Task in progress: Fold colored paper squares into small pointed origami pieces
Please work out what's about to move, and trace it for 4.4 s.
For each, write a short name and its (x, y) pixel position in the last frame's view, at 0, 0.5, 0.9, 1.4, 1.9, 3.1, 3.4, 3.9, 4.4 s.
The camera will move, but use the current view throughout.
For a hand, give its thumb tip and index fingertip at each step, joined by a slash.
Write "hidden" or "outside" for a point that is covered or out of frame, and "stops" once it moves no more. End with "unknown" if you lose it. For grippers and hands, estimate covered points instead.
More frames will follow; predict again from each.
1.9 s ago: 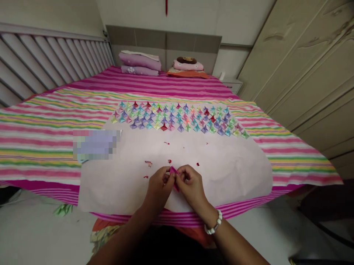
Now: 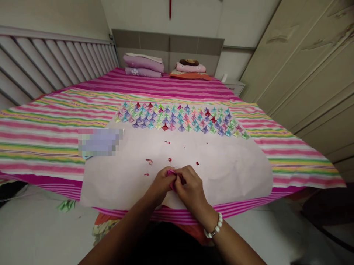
pink folded origami paper: (171, 174) (179, 177) (179, 177) (174, 175) (175, 178) (177, 174) stops
left hand: (177, 178)/(178, 175) (181, 175)/(184, 172) (177, 188)/(181, 177) (174, 182)/(174, 184) (177, 182)/(179, 176) (176, 178)/(177, 173) (174, 177)/(174, 173) (172, 177)/(175, 179) (175, 181)/(174, 172)
right hand: (180, 176)/(173, 174) (184, 174)/(182, 170) (183, 174)/(182, 169) (180, 172)/(178, 167) (177, 179)/(179, 167) (175, 178)/(180, 177) (178, 177)/(180, 170) (182, 179)/(180, 176) (177, 178)/(180, 173)

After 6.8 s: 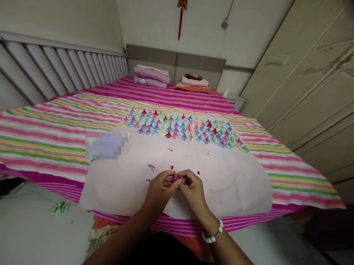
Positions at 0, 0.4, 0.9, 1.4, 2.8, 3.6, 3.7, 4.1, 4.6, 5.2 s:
pink folded origami paper: (176, 177) (180, 180) (178, 175) (178, 182) (179, 174) (178, 169) (178, 170) (178, 171) (176, 176) (178, 161)
left hand: (178, 180)/(177, 174) (174, 182)/(178, 179) (176, 178)/(179, 176) (179, 176)/(176, 183) (176, 172)/(178, 173) (177, 175)/(180, 165) (177, 174)/(180, 166) (176, 174)/(178, 174) (176, 173)/(173, 177) (175, 161)/(176, 159)
right hand: (177, 180)/(177, 179) (181, 179)/(181, 176) (180, 178)/(178, 178) (172, 186)/(175, 191) (180, 176)/(182, 174) (180, 174)/(186, 163) (180, 174)/(185, 163) (179, 173)/(178, 171) (177, 174)/(179, 176) (182, 159)/(183, 158)

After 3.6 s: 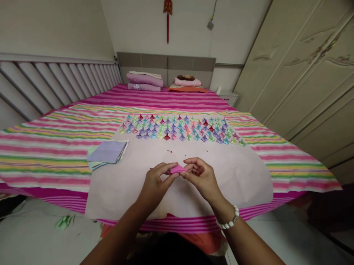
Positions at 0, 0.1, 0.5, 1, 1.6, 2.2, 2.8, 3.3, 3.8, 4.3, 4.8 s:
pink folded origami paper: (178, 169) (178, 170) (178, 171) (176, 176) (178, 161) (180, 155) stops
left hand: (178, 174)/(179, 165) (177, 174)/(180, 166) (176, 174)/(179, 174) (176, 173)/(174, 177) (175, 162)/(175, 160) (177, 156)/(179, 155) (179, 157)/(182, 157) (177, 158)/(180, 158) (177, 158)/(179, 159) (178, 156)/(180, 159) (173, 157)/(179, 157)
right hand: (180, 174)/(184, 163) (180, 173)/(184, 163) (179, 173)/(178, 171) (178, 174)/(180, 175) (181, 159)/(182, 158) (182, 152)/(181, 156) (182, 155)/(180, 155) (182, 158)/(180, 158) (182, 158)/(181, 159) (184, 157)/(181, 158) (185, 157)/(183, 158)

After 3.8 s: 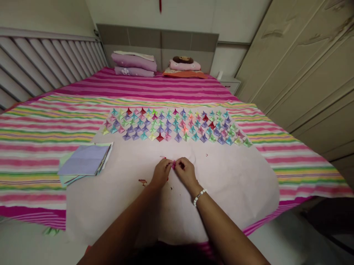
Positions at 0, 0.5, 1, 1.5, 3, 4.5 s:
pink folded origami paper: (174, 164) (175, 165) (173, 164) (175, 163) (158, 158) (117, 138)
left hand: (171, 164)/(174, 165) (172, 163)/(175, 165) (167, 164)/(174, 163) (174, 165)/(177, 164) (157, 159)/(157, 161) (110, 131)/(109, 137)

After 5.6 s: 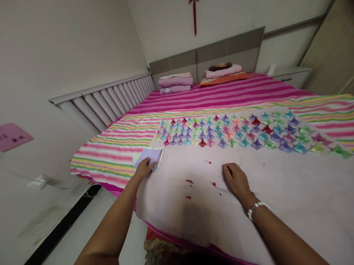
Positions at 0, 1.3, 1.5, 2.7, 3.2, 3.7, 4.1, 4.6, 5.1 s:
lavender paper square: (149, 156) (149, 156) (149, 156) (148, 155) (158, 153) (191, 179) (205, 187) (202, 196) (190, 179)
left hand: (155, 162)/(151, 159) (158, 171)/(153, 160) (157, 173)/(152, 160) (153, 160)/(154, 162) (150, 155)/(154, 149) (186, 169)/(192, 170) (208, 180)/(198, 164) (206, 193)/(204, 194) (200, 177)/(203, 170)
right hand: (225, 167)/(222, 168) (225, 168)/(222, 167) (225, 168)/(222, 167) (224, 169)/(223, 168) (224, 168)/(223, 167) (207, 187)/(209, 172) (210, 184)/(211, 184) (213, 181)/(218, 185) (209, 180)/(209, 181)

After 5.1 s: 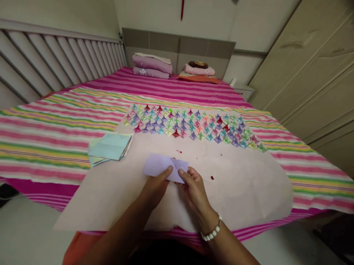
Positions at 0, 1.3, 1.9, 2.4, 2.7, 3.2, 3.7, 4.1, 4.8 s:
lavender paper square: (165, 168) (170, 166) (176, 170) (180, 172) (178, 177) (178, 182) (176, 174) stops
left hand: (173, 166)/(175, 159) (175, 174)/(179, 167) (177, 175)/(169, 169) (175, 176)/(175, 163) (177, 177)/(173, 172) (178, 178)/(175, 176) (175, 173)/(171, 171) (172, 169)/(173, 172) (174, 170)/(177, 176)
right hand: (181, 169)/(181, 170) (180, 175)/(182, 179) (178, 175)/(181, 176) (181, 171)/(180, 168) (180, 172)/(183, 167) (180, 168)/(183, 169) (172, 177)/(174, 172) (181, 169)/(179, 177) (180, 171)/(179, 175)

